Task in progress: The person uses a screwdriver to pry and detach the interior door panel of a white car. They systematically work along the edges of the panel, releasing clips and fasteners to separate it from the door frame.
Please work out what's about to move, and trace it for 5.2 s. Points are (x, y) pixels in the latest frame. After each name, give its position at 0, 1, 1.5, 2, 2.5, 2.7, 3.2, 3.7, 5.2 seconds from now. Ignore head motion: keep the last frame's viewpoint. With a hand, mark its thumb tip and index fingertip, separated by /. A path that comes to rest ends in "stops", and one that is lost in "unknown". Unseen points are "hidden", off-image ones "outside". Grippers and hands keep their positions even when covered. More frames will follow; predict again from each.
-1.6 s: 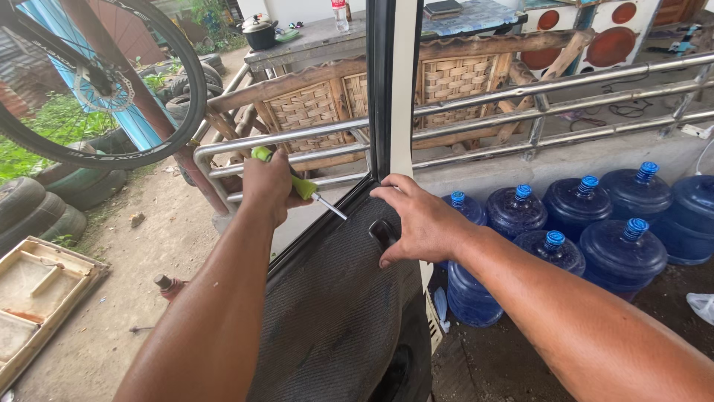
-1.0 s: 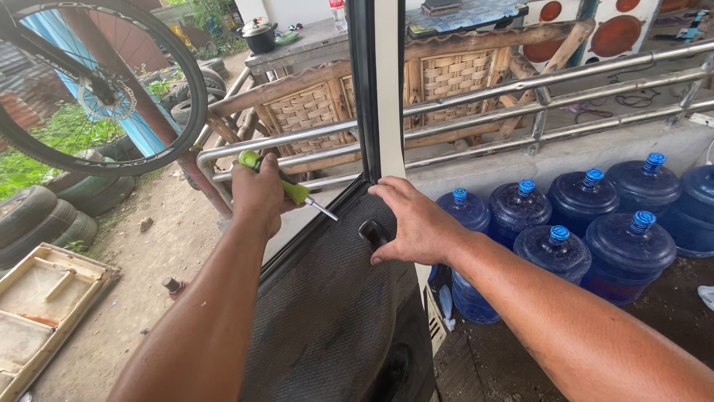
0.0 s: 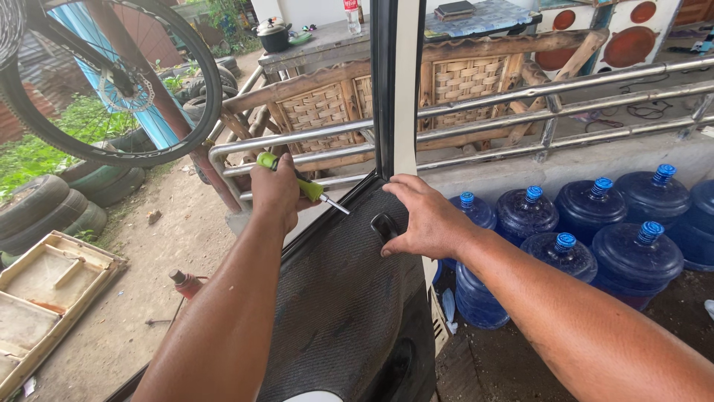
dark interior door panel: (335, 324) (333, 320) (331, 316) (332, 311) stops
left hand: (287, 154)/(286, 162) (293, 158)/(299, 170) (294, 158)/(302, 172) (295, 156)/(303, 168) (308, 164)/(313, 175) (297, 160)/(305, 172) (302, 148)/(296, 158) (296, 157)/(293, 167) (305, 148)/(294, 162)
right hand: (386, 258)/(383, 184) (381, 261)/(385, 181) (379, 257)/(395, 177) (383, 250)/(402, 181) (379, 249)/(397, 178) (382, 249)/(399, 181) stops

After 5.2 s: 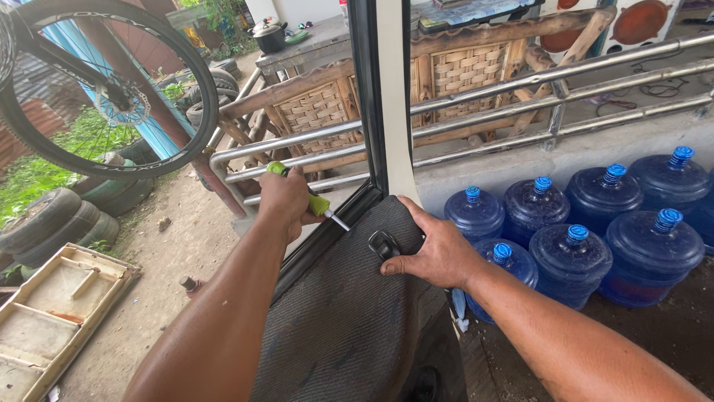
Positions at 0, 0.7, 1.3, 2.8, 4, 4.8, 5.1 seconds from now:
green and black screwdriver: (314, 202) (311, 203) (306, 198) (305, 198) (303, 213) (306, 211) (307, 208)
left hand: (298, 164)/(289, 178) (298, 167)/(301, 182) (289, 157)/(274, 165) (286, 160)/(276, 169) (279, 181)/(278, 192) (285, 177)/(293, 187) (287, 171)/(288, 185)

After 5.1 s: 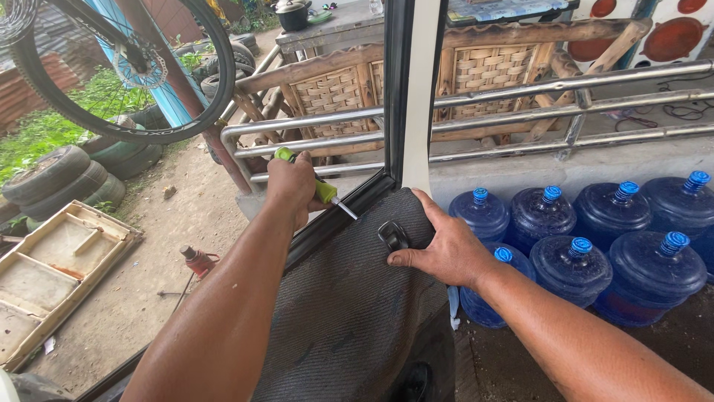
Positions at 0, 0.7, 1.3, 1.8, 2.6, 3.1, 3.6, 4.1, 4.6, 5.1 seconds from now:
green and black screwdriver: (321, 190) (327, 187) (328, 188) (329, 189) (310, 171) (322, 189) stops
left hand: (306, 150)/(304, 164) (314, 149)/(302, 160) (315, 146)/(304, 161) (316, 148)/(302, 159) (291, 130)/(280, 132) (306, 154)/(298, 162) (303, 157)/(299, 166) (301, 158)/(297, 167) (300, 155)/(301, 164) (305, 152)/(300, 163)

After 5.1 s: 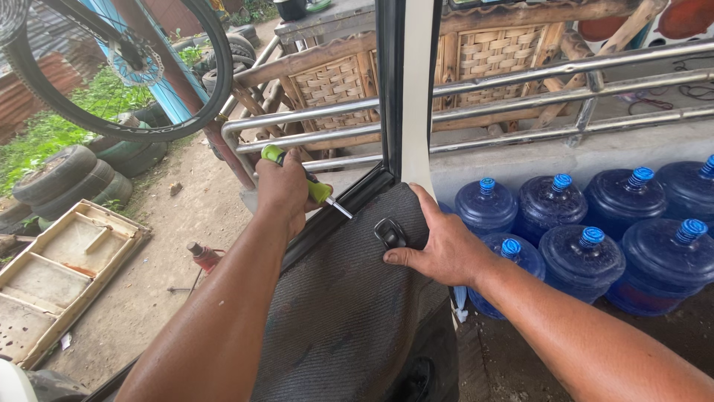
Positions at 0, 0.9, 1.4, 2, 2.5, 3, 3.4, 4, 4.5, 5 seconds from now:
green and black screwdriver: (315, 190) (316, 189) (321, 184) (329, 175) (386, 212) (384, 210) (370, 200) (327, 151) (319, 145) (344, 165)
dark interior door panel: (329, 327) (328, 327) (331, 326) (331, 331) (334, 363) (351, 389) (333, 393) (338, 391) (362, 382) (329, 349)
left hand: (295, 148)/(291, 159) (293, 144)/(286, 155) (302, 144)/(292, 158) (320, 127)/(300, 126) (396, 235)/(370, 212) (398, 231)/(368, 215) (391, 214)/(356, 202) (307, 78)/(275, 106) (292, 74)/(262, 103) (339, 102)/(312, 121)
right hand: (386, 259)/(411, 181) (379, 268)/(416, 177) (380, 269)/(419, 181) (382, 273)/(422, 182) (398, 264)/(429, 185) (406, 235)/(411, 190) (413, 233)/(411, 197) (416, 246)/(421, 177) (425, 237)/(428, 184) (421, 231)/(422, 237)

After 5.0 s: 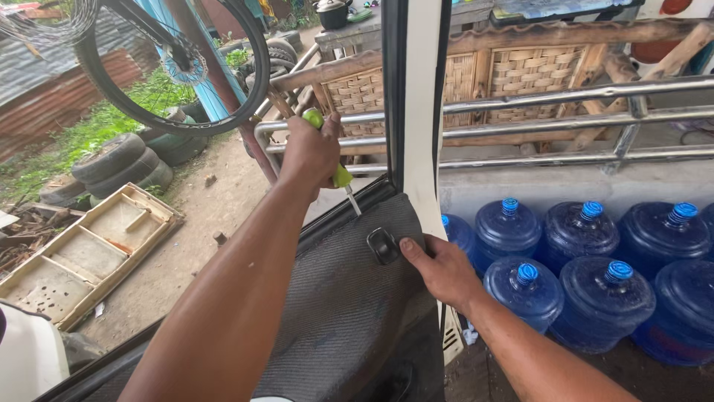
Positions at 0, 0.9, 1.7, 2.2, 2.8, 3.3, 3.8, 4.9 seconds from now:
green and black screwdriver: (339, 174) (323, 187) (319, 189) (320, 187) (321, 188) (323, 190) (321, 190) (337, 193)
dark interior door panel: (307, 346) (305, 349) (299, 345) (301, 347) (303, 348) (301, 346) (305, 346) (296, 358)
left hand: (336, 117)/(313, 132) (311, 136)/(309, 156) (304, 139)/(303, 161) (304, 139)/(303, 160) (304, 139)/(306, 162) (307, 144)/(313, 165) (304, 143)/(311, 163) (335, 135)/(312, 146)
right hand: (405, 244)/(411, 250) (402, 242)/(412, 260) (397, 234)/(413, 259) (401, 237)/(417, 266) (402, 244)/(420, 266) (400, 239)/(417, 266) (405, 243)/(418, 262) (400, 249)/(419, 276)

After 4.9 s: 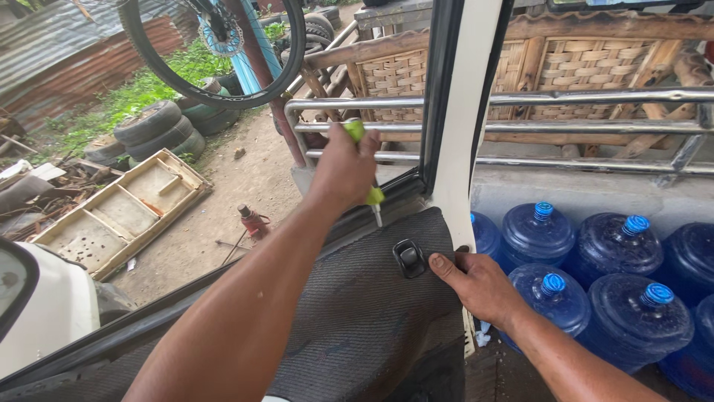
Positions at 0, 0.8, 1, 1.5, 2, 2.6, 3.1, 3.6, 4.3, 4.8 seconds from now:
green and black screwdriver: (371, 190) (304, 111) (311, 132) (309, 142) (264, 268) outside hidden hidden hidden hidden
dark interior door panel: (312, 352) (304, 351) (298, 352) (300, 354) outside stops
left hand: (376, 128)/(350, 136) (328, 93)/(305, 71) (333, 128)/(307, 99) (336, 134)/(309, 97) (299, 271)/(259, 210) outside unknown
right hand: (434, 258)/(450, 286) (409, 286)/(437, 242) (405, 279)/(441, 243) (403, 274)/(444, 242) (361, 294)/(389, 207) outside unknown

